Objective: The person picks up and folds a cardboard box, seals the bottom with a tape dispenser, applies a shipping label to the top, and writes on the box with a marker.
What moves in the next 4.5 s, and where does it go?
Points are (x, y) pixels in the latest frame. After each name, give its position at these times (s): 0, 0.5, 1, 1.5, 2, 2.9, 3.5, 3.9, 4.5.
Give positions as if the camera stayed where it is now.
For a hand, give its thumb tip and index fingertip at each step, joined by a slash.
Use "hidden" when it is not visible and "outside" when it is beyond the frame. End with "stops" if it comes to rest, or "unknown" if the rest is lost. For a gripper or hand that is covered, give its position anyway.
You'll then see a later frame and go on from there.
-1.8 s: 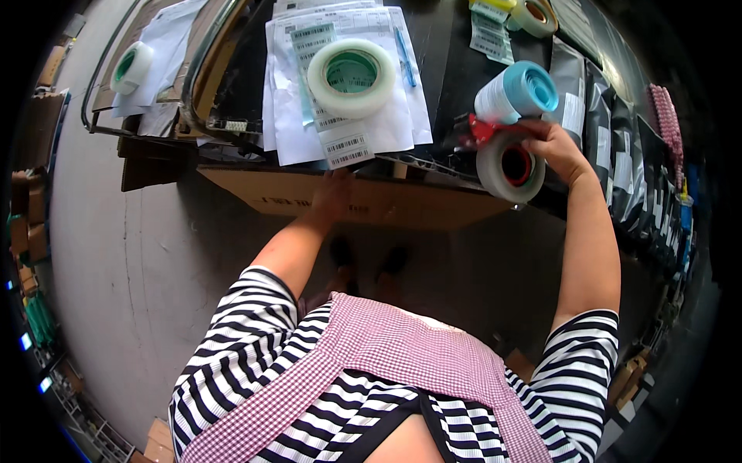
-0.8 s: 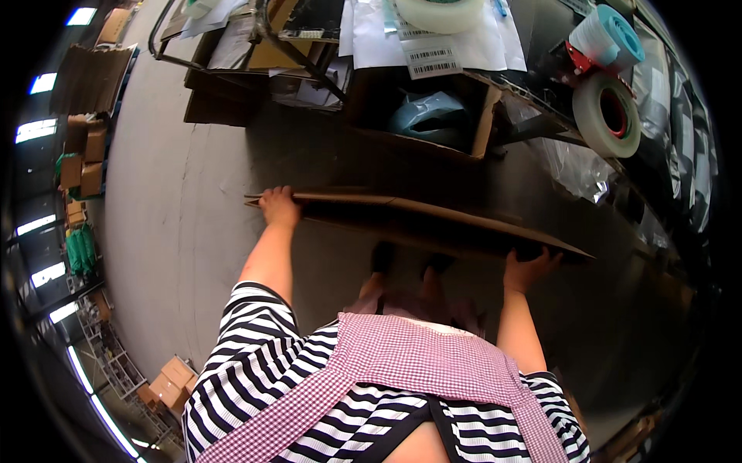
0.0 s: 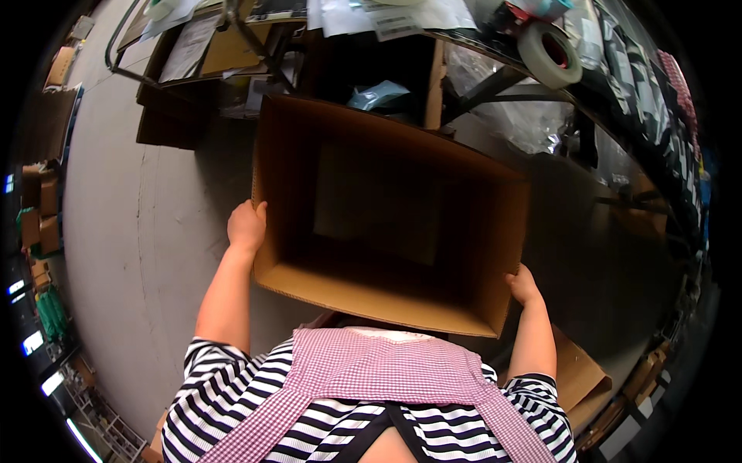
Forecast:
red tape dispenser with clear tape roll: (544, 47) (544, 47) (544, 47) (544, 47) (544, 47) (544, 47) (544, 47) (544, 47) (533, 186)
large brown cardboard box: (388, 218) (490, 253) (493, 271) (474, 256) (503, 247) (480, 250) (478, 255) (478, 238) (460, 238)
left hand: (263, 204)/(254, 210) (416, 198)/(413, 195) (462, 236)/(465, 217) (423, 274)/(434, 250) (453, 212)/(469, 178) (451, 181)/(446, 171) (448, 192)/(445, 178) (449, 191)/(439, 182) (452, 193)/(443, 185)
right hand: (508, 276)/(506, 264) (538, 332)/(541, 323) (487, 365)/(510, 358) (458, 307)/(474, 295) (561, 232)/(563, 232) (518, 302)/(516, 312) (508, 312)/(516, 324) (591, 89)/(601, 79) (550, 196)/(559, 173)

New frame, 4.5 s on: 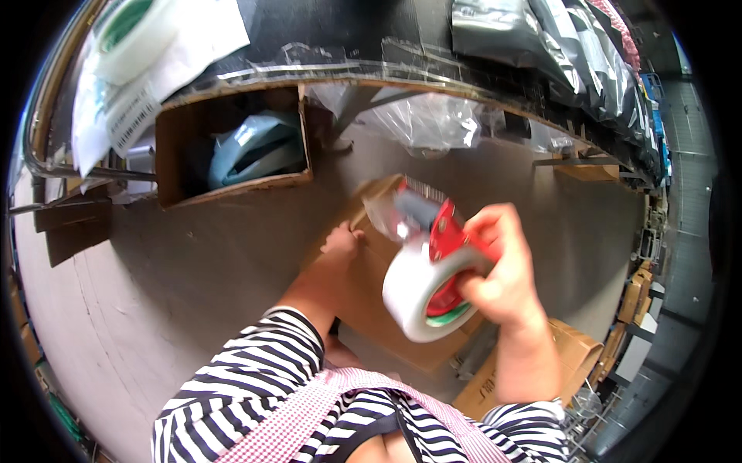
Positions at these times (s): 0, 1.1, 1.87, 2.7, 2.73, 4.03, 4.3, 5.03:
red tape dispenser with clear tape roll: (431, 266) (397, 273) (394, 274) (386, 275) (387, 275) (384, 279) (395, 258) (393, 250)
large brown cardboard box: (380, 284) (421, 265) (421, 265) (421, 265) (421, 265) (421, 285) (423, 285) (426, 280)
left hand: (362, 231)/(351, 222) (380, 244)/(384, 252) (337, 204)/(341, 211) (335, 223)/(322, 228) (340, 221)/(330, 228) (369, 276)/(378, 239) (378, 268)/(376, 235) (374, 262)/(369, 231)
right hand: (463, 270)/(476, 230) (404, 289)/(415, 271) (409, 297)/(411, 263) (400, 294)/(405, 265) (400, 295)/(405, 265) (465, 321)/(476, 329) (469, 320)/(477, 326) (451, 302)/(483, 299)

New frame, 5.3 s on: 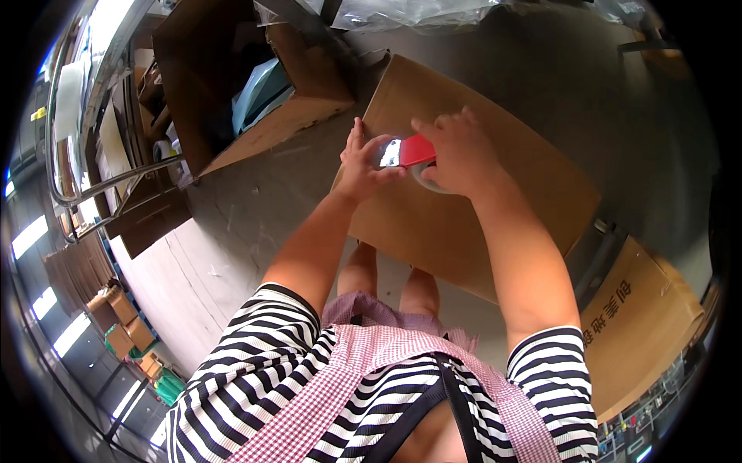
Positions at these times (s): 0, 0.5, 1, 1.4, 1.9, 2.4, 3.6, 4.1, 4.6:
red tape dispenser with clear tape roll: (415, 154) (402, 169) (469, 218) (523, 242) (520, 238) (584, 290) (542, 274) (610, 257) (592, 235)
left hand: (403, 176)/(391, 138) (373, 125)/(367, 108) (375, 124)/(371, 107) (368, 123)/(366, 107) (479, 241)/(495, 205) unknown
right hand: (426, 165)/(423, 112) (430, 185)/(415, 156) (488, 249)/(468, 212) (539, 269)/(526, 238) (534, 262)/(522, 235) (590, 308)/(584, 286) (544, 302)/(551, 276) (616, 283)/(613, 254) (599, 250)/(591, 230)

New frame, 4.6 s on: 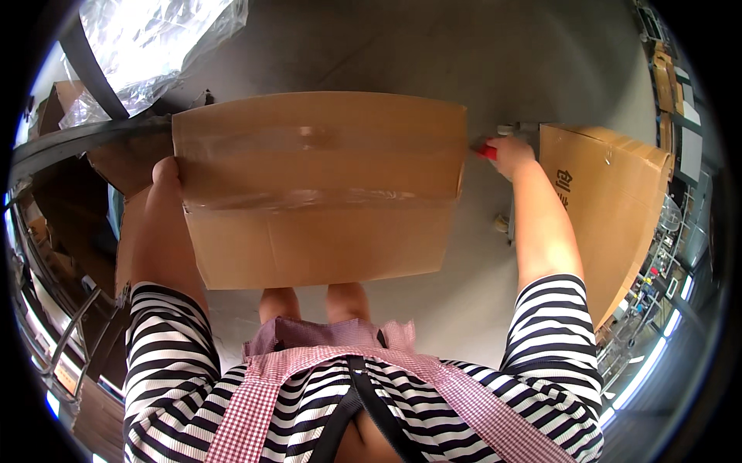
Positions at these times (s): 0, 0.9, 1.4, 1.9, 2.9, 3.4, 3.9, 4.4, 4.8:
red tape dispenser with clear tape roll: (487, 150) (414, 278) (476, 230) (497, 255) (488, 278) (461, 257) (464, 323) (410, 310) (485, 149)
left hand: (177, 154)/(179, 154) (242, 258)/(245, 256) (195, 229)/(196, 225) (239, 229)/(246, 222) (197, 267)/(198, 265) (200, 252)/(204, 251) (314, 282)/(318, 270) (367, 289)/(380, 280) (188, 112)/(189, 111)
right hand: (504, 161)/(484, 145) (444, 297)/(417, 282) (495, 243)/(478, 227) (502, 281)/(500, 251) (503, 293)/(488, 277) (472, 270)/(460, 251) (466, 338)/(473, 322) (433, 324)/(417, 322) (508, 171)/(487, 143)

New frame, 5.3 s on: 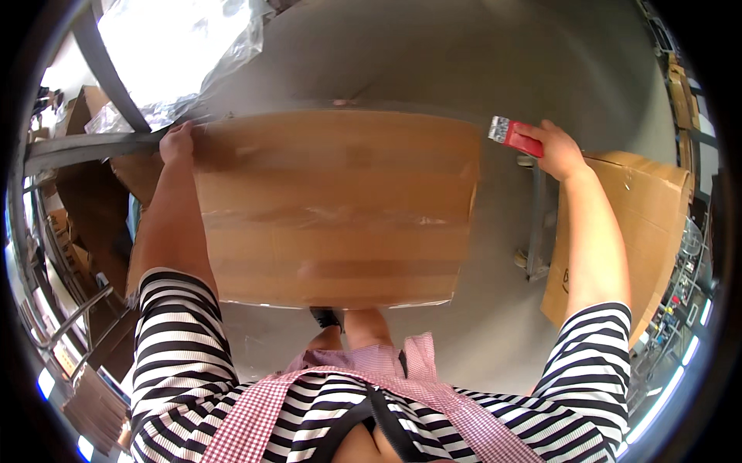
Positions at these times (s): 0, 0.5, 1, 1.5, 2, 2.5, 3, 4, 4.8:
red tape dispenser with clear tape roll: (517, 137) (513, 149) (537, 208) (490, 275) (442, 351) (437, 342) (436, 331) (441, 367) (382, 358)
left hand: (191, 121)/(187, 127) (307, 106)/(308, 102) (396, 140)/(388, 117) (502, 205)/(496, 208) (474, 110)/(466, 106) (488, 141)/(496, 106) (468, 238)/(472, 210) (455, 290)/(449, 290) (423, 88)/(418, 86)
right hand: (545, 155)/(522, 129) (532, 159)/(511, 139) (537, 236)/(547, 198) (472, 305)/(505, 277) (430, 371)/(452, 348) (424, 363)/(446, 341) (424, 353)/(443, 328) (428, 381)/(455, 366) (370, 370)/(389, 351)

